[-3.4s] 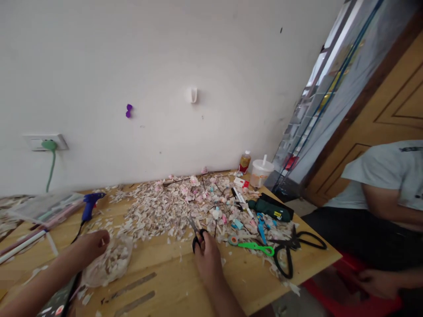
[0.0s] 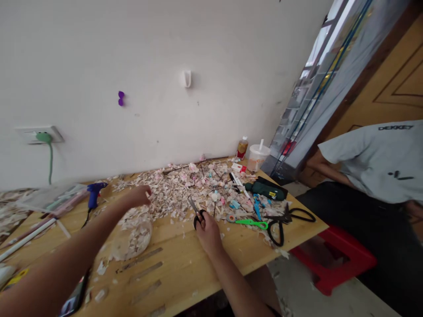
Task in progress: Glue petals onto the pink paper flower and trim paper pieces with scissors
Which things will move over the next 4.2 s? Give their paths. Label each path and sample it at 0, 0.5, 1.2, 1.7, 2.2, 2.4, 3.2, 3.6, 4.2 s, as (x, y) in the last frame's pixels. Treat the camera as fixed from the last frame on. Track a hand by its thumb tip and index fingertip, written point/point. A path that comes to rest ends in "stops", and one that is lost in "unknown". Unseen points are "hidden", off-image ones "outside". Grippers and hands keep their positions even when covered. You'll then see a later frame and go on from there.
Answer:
small black-handled scissors: (198, 214) (197, 214) (197, 213) (196, 216) (195, 216) (197, 213) (202, 210) (205, 211) (207, 212)

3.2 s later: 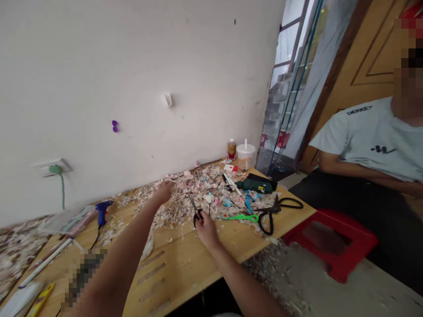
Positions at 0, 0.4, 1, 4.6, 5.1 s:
round clear plastic dish: (147, 244) (147, 244) hidden hidden (122, 211)
left hand: (173, 193)/(176, 185) (189, 209)/(191, 203) (168, 202)/(173, 193) unknown

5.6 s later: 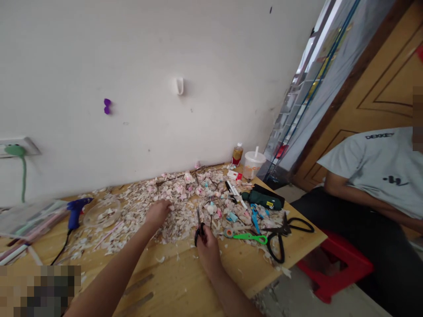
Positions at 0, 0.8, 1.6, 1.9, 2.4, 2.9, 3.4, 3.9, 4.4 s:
left hand: (169, 207)/(171, 206) (156, 210)/(159, 211) (152, 210)/(155, 209) (148, 199)/(153, 195) (169, 198)/(171, 192) (154, 182)/(158, 178) (163, 214)/(164, 207) (161, 207)/(165, 202) (189, 229)/(192, 228)

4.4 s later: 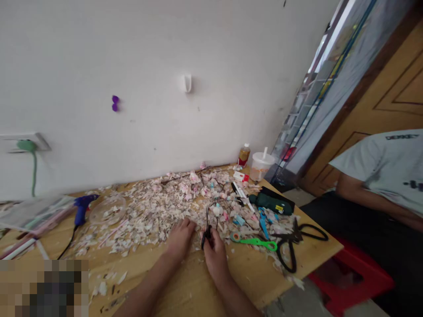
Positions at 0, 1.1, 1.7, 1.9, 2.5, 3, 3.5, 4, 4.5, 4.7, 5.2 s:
small black-handled scissors: (208, 230) (198, 231) (209, 231) (210, 231) (189, 240) (188, 244) (196, 239) (193, 236) (190, 240) (191, 239) (194, 239)
small pale pink paper piece: hidden (168, 222) (174, 229) (176, 232) (175, 231) (174, 232) (176, 233) (174, 230) (178, 228) (177, 231) (183, 229)
left hand: (195, 229)/(198, 228) (170, 228)/(172, 222) (178, 239)/(183, 238) (177, 232)/(180, 235) (171, 231)/(169, 228) (173, 232)/(171, 228) (171, 229)/(170, 229) (169, 229)/(169, 230) (172, 228)/(171, 228) (174, 229)/(173, 228) (184, 228)/(183, 228)
right hand: (203, 233)/(202, 229) (198, 241)/(199, 233) (204, 236)/(206, 228) (205, 237)/(206, 229) (189, 252)/(194, 237) (191, 251)/(191, 244) (198, 243)/(196, 239) (196, 247)/(196, 237) (196, 250)/(195, 237) (194, 250)/(194, 237) (197, 249)/(198, 236)

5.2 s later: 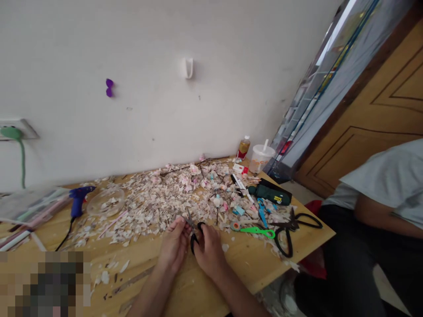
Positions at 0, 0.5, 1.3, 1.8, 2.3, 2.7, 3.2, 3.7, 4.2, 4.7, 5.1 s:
small pale pink paper piece: (184, 221) (182, 219) (179, 224) (178, 225) (181, 223) (181, 223) (181, 223) (180, 220) (180, 219) (178, 219) (176, 217)
left hand: (185, 219)/(184, 220) (184, 222)/(182, 219) (178, 222)/(174, 222) (176, 222)/(174, 224) (181, 224)/(178, 223) (180, 223)/(180, 222) (181, 224)/(180, 222) (181, 222)/(180, 220) (180, 222)/(179, 218) (180, 222)/(179, 219) (179, 221)/(175, 215)
right hand: (197, 239)/(198, 227) (197, 238)/(195, 230) (197, 242)/(195, 232) (196, 243)/(195, 233) (197, 242)/(196, 232) (197, 242)/(196, 230) (197, 241)/(195, 236) stops

